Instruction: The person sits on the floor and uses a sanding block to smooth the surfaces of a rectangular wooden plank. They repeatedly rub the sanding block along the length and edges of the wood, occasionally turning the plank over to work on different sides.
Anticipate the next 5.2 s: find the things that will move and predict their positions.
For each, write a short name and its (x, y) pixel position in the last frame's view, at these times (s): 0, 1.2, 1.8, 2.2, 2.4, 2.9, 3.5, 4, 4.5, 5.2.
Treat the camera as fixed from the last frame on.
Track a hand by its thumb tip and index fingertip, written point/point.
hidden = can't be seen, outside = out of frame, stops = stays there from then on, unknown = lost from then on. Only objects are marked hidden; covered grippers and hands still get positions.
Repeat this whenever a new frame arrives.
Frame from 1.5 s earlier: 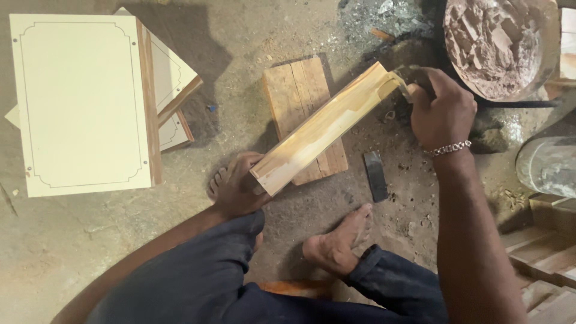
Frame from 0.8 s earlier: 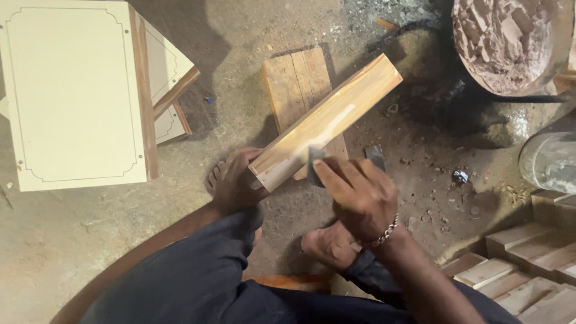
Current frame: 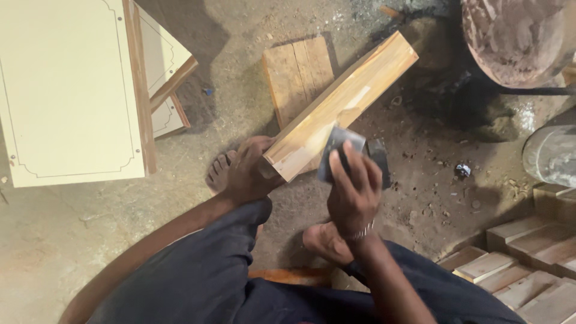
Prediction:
wooden box with cream panel: (340, 107) (348, 99) (351, 95) (352, 92) (354, 92) (352, 94) (354, 93) (355, 92) (354, 96) (345, 100)
flat metal scraper blade: (340, 156) (330, 161) (321, 157) (313, 171) (315, 193) (295, 189) (313, 182) (300, 184) (358, 108) (425, 192)
left hand: (288, 173)/(272, 140) (294, 173)/(280, 133) (293, 173)/(281, 134) (294, 174)/(279, 132) (293, 175)/(279, 135) (293, 173)/(285, 140) (294, 172)/(285, 138) (291, 169)/(285, 135) (295, 169)/(282, 132) (292, 152)/(285, 114)
right hand: (341, 162)/(335, 151) (332, 175)/(326, 164) (325, 164)/(325, 148) (313, 184)/(308, 175) (317, 195)/(311, 187) (302, 206)/(303, 182) (312, 199)/(313, 179) (324, 187)/(313, 180) (364, 125)/(349, 108) (432, 198)/(433, 182)

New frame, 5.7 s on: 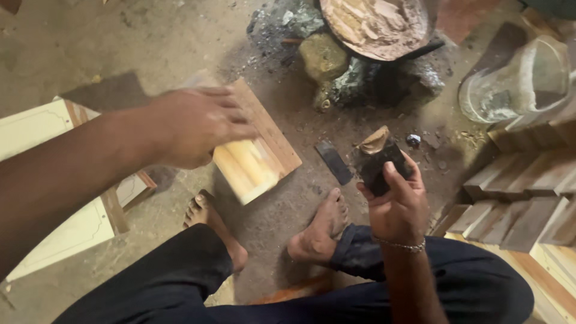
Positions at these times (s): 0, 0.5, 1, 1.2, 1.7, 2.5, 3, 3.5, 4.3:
wooden box with cream panel: (234, 153) (253, 137) (262, 140) (277, 142) (267, 146) (260, 143) (258, 142) (259, 142) (262, 136)
flat metal scraper blade: (383, 163) (372, 151) (347, 127) (350, 122) (278, 87) (301, 95) (314, 81) (241, 79) (312, 133)
left hand: (212, 144)/(262, 128) (232, 143)/(274, 135) (268, 133)/(247, 65) (263, 117)/(253, 72) (229, 101)/(238, 76) (227, 98)/(236, 76) (225, 91)/(230, 73) (229, 92)/(238, 80) (231, 87)/(239, 77)
right hand: (391, 170)/(397, 153) (379, 158)/(382, 146) (350, 133)/(348, 117) (347, 130)/(344, 117) (298, 96)/(284, 77) (310, 103)/(307, 93) (318, 90)/(322, 81) (260, 66)/(243, 73) (327, 144)/(323, 135)

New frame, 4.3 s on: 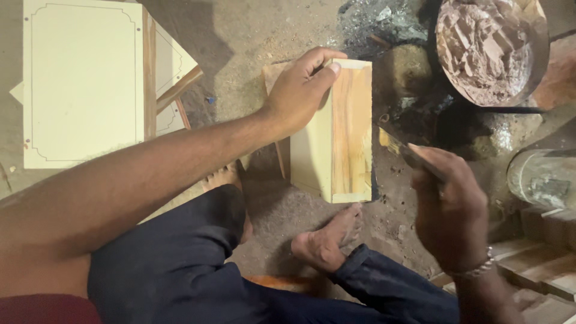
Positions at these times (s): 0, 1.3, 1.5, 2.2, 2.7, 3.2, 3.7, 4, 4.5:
wooden box with cream panel: (342, 131) (342, 131) (343, 129) (344, 126) (344, 130) (353, 118) (353, 127) (343, 140) (345, 143)
flat metal scraper blade: (405, 151) (381, 214) (363, 226) (358, 238) (462, 126) (459, 90) (486, 72) (509, 33) (510, 32)
left hand: (336, 70)/(344, 61) (338, 69)/(345, 61) (336, 69)/(345, 62) (339, 64)/(345, 56) (324, 72)/(328, 62) (330, 62)/(335, 51) (338, 74)/(346, 39) (313, 129)/(352, 54) (308, 130)/(333, 83)
right hand: (417, 169)/(417, 158) (383, 236)/(373, 225) (370, 250)/(356, 233) (372, 254)/(360, 237) (464, 138)/(477, 124) (451, 104)/(453, 91) (488, 80)/(488, 73) (509, 33)/(524, 23) (511, 31)/(519, 23)

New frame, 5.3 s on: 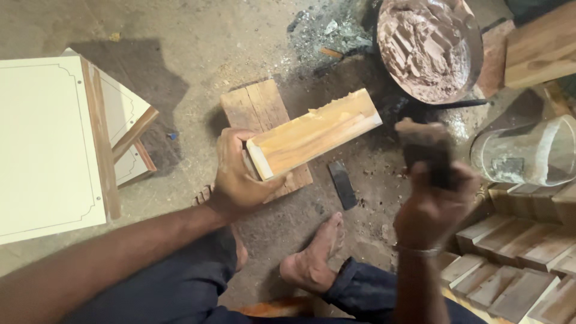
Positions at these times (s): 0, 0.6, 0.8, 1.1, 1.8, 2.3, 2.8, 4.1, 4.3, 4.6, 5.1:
wooden box with cream panel: (313, 135) (313, 132) (313, 138) (310, 136) (315, 135) (313, 138) (320, 131) (321, 128) (321, 127) (323, 131) (299, 131)
flat metal scraper blade: (426, 151) (364, 155) (403, 162) (429, 146) (377, 101) (367, 174) (296, 193) (286, 168) (264, 206) (371, 192) (458, 219)
left hand: (286, 173)/(258, 137) (278, 170)/(260, 138) (281, 177)/(264, 149) (287, 190)/(260, 153) (276, 192)/(262, 155) (284, 199)/(261, 156) (282, 195)/(264, 156) (283, 190)/(266, 151) (285, 189)/(266, 150) (291, 194)/(268, 152) (285, 145)/(302, 119)
right hand: (421, 162)/(443, 162) (368, 165)/(367, 155) (394, 167)/(403, 161) (421, 151)/(427, 141) (387, 109)/(380, 92) (363, 178)/(361, 168) (304, 221)/(296, 199) (293, 191)/(290, 166) (261, 238)/(275, 189) (371, 206)/(368, 194) (459, 229)/(471, 211)

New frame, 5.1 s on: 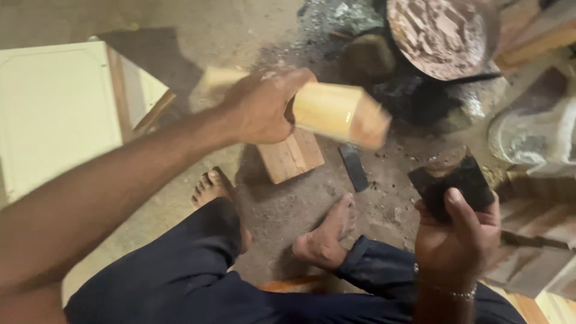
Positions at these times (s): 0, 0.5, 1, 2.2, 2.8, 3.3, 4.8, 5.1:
wooden box with cream panel: (301, 106) (271, 113) (274, 110) (271, 112) (269, 111) (270, 108) stops
flat metal scraper blade: (451, 184) (399, 137) (339, 95) (338, 49) (300, 36) (284, 75) (268, 118) (291, 141)
left hand: (288, 119)/(305, 95) (274, 149)/(293, 143) (267, 123)/(251, 99) (265, 126)/(255, 104) (264, 125)/(255, 102) (261, 119)/(257, 102) stops
right hand: (452, 193)/(464, 177) (409, 143)/(413, 135) (339, 108)/(342, 97) (336, 60)/(337, 46) (316, 34)/(303, 24) (298, 73)/(281, 67) (282, 125)/(272, 114) (306, 149)/(294, 142)

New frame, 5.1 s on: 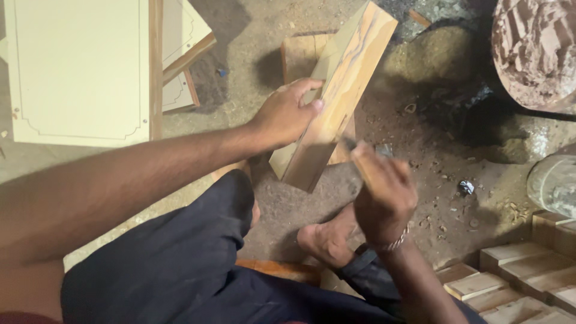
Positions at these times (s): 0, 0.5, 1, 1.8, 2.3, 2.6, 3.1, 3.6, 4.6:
flat metal scraper blade: (353, 148) (347, 167) (330, 154) (359, 148) (333, 180) (344, 156) (355, 159) (320, 197) (316, 202)
left hand: (320, 104)/(320, 82) (319, 103)/(319, 81) (319, 100)/(319, 80) (322, 99)/(321, 78) (320, 99)/(320, 78) (321, 96)/(321, 76) (326, 85)/(326, 66) stops
right hand: (366, 163)/(357, 150) (354, 177)/(341, 163) (339, 163)/(331, 149) (373, 156)/(360, 144) (343, 190)/(331, 174) (347, 169)/(340, 157) (365, 177)/(354, 154) (295, 229)/(319, 193) (300, 227)/(313, 200)

